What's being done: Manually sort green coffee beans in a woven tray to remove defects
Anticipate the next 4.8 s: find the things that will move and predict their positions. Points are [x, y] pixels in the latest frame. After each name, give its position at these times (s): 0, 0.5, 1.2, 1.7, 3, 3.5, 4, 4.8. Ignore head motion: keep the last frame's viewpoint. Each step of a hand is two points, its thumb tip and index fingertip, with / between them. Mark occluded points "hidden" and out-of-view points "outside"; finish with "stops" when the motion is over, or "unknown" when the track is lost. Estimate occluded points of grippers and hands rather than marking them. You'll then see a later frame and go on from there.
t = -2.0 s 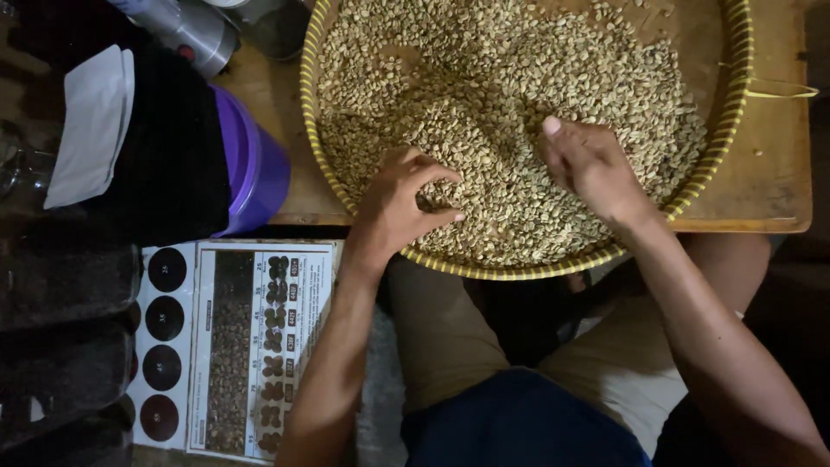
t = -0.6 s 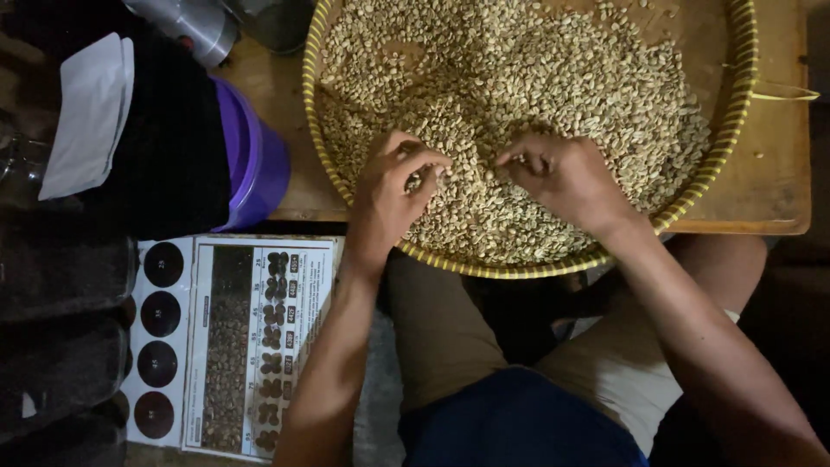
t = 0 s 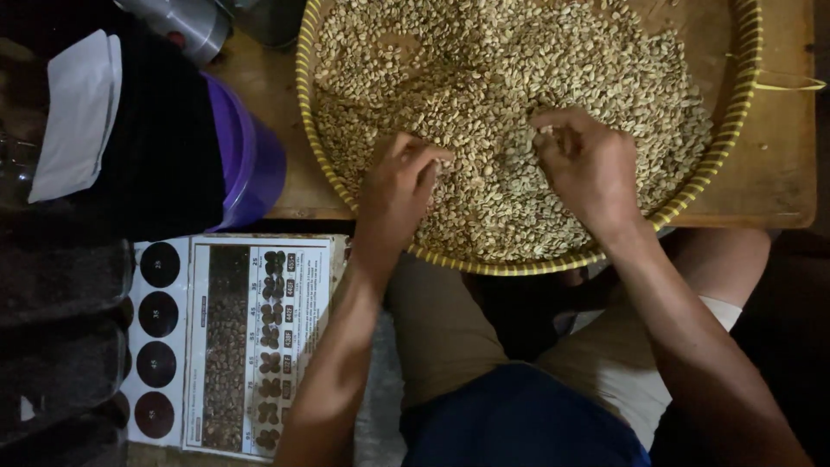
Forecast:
pile of green coffee beans: [506, 119] [502, 122] [507, 116] [510, 114] [516, 114] [515, 111] [511, 105] [510, 102]
left hand: [436, 171]/[450, 162] [446, 175]/[456, 153] [452, 189]/[468, 188] [449, 192]/[465, 189] [436, 175]/[458, 147] [447, 163]/[452, 153] [481, 171]/[486, 163] [444, 169]/[465, 133]
right hand: [542, 146]/[532, 126] [539, 155]/[525, 127] [525, 179]/[497, 178] [547, 153]/[537, 127] [510, 179]/[488, 168] [536, 168]/[514, 153] [506, 189]/[493, 171] [559, 151]/[549, 178]

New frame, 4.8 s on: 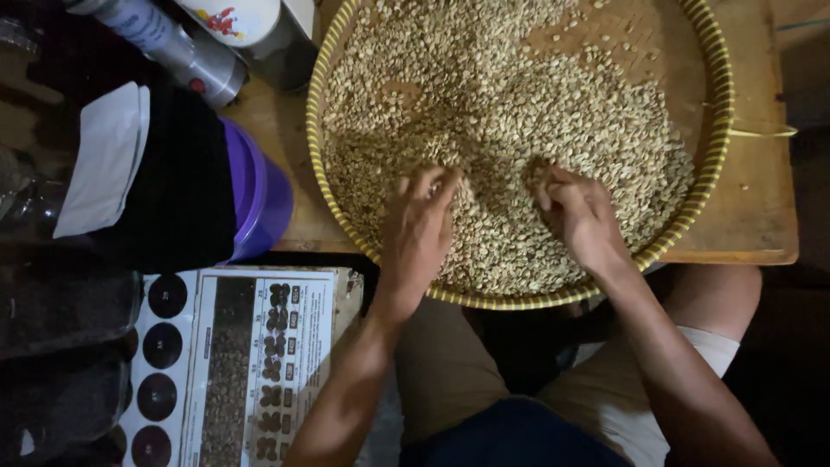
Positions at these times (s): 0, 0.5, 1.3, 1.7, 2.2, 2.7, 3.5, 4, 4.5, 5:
left hand: [441, 208]/[460, 175] [408, 186]/[420, 167] [431, 193]/[431, 184] [434, 201]/[450, 185] [437, 198]/[448, 183] [446, 214]/[455, 210] [442, 215]/[442, 206] [485, 216]/[482, 215] [447, 212]/[458, 193] [470, 206]/[467, 188]
right hand: [548, 192]/[539, 217] [561, 161]/[536, 160] [536, 176]/[519, 164] [515, 187]/[483, 156] [538, 184]/[531, 167] [529, 195]/[523, 183] [524, 196]/[517, 184] [509, 231]/[499, 209] [576, 176]/[554, 194] [574, 148]/[546, 146]

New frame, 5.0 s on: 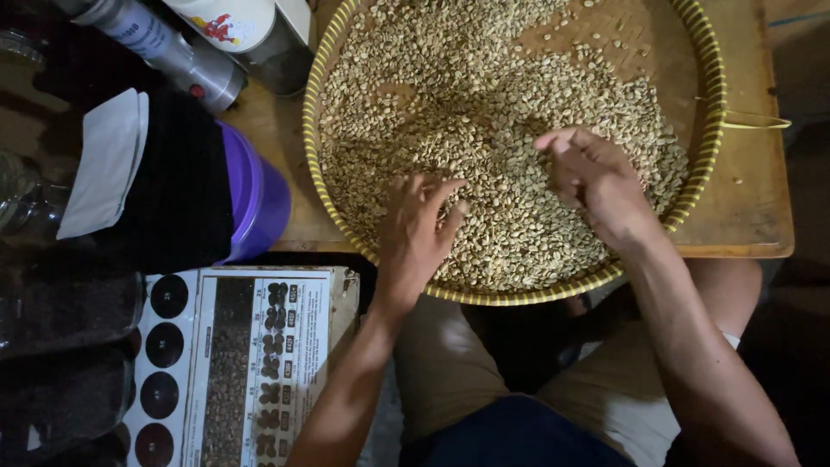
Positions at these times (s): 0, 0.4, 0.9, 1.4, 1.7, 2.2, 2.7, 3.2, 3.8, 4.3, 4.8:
left hand: [463, 203]/[460, 186] [442, 199]/[450, 182] [448, 200]/[452, 187] [407, 183]/[416, 164] [437, 213]/[439, 208] [440, 229]/[446, 221] [448, 215]/[446, 211] [489, 215]/[477, 209] [485, 205]/[480, 201] [469, 182]/[471, 185] [449, 171]/[457, 187]
right hand: [563, 144]/[536, 143] [505, 198]/[492, 186] [501, 219]/[490, 202] [495, 222]/[487, 208] [499, 209]/[493, 198] [525, 175]/[514, 186] [532, 177]/[529, 193] [500, 201]/[504, 224] [554, 155]/[551, 186] [540, 164]/[523, 178] [465, 183]/[469, 174]

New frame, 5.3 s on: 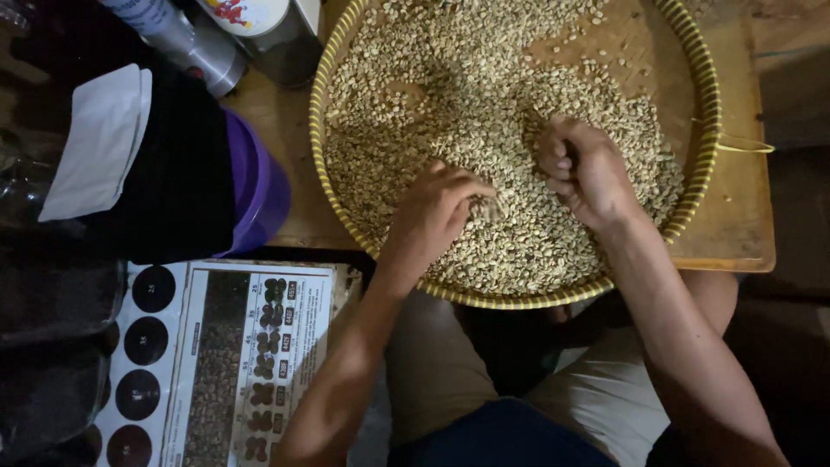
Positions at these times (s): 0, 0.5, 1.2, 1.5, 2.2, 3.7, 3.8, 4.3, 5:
left hand: [462, 199]/[490, 191] [473, 190]/[457, 169] [445, 175]/[454, 163] [443, 174]/[454, 162] [483, 212]/[481, 210] [471, 255]/[474, 248] [472, 260]/[472, 253] [473, 257]/[469, 258] [470, 265]/[465, 259]
right hand: [557, 118]/[556, 150] [527, 158]/[514, 159] [506, 185]/[491, 171] [507, 183]/[494, 173] [528, 164]/[517, 165] [540, 160]/[538, 178] [539, 161]/[538, 181] [533, 166]/[534, 184] [531, 172]/[532, 190]

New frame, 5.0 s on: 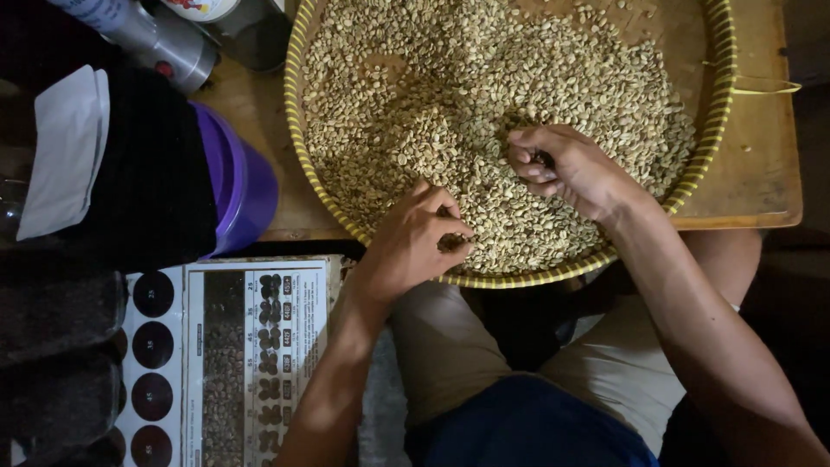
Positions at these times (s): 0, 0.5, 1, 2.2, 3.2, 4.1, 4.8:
left hand: [464, 246]/[459, 240] [469, 233]/[466, 229] [457, 178]/[459, 164] [461, 196]/[468, 177] [501, 188]/[506, 180] [451, 155]/[463, 134] [489, 152]/[499, 142]
right hand: [521, 141]/[524, 161] [513, 150]/[513, 172] [494, 177]/[494, 203] [566, 119]/[541, 116] [549, 177]/[539, 160] [574, 137]/[562, 145] [571, 131]/[553, 125]

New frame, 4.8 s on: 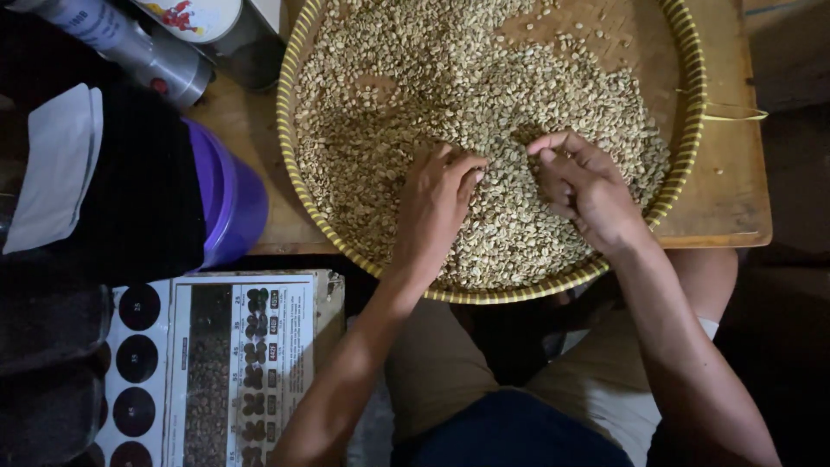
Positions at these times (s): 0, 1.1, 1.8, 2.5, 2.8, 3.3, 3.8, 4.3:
left hand: [472, 173]/[481, 164] [450, 164]/[452, 170] [438, 248]/[437, 232] [448, 233]/[448, 227] [444, 217]/[446, 208] [414, 170]/[425, 153] [443, 187]/[448, 163] [414, 156]/[429, 130]
right hand: [548, 155]/[532, 149] [463, 180]/[465, 174] [520, 108]/[535, 150] [508, 109]/[529, 150] [498, 141]/[512, 176] [496, 143]/[499, 172] [521, 100]/[528, 140] [555, 93]/[533, 86]

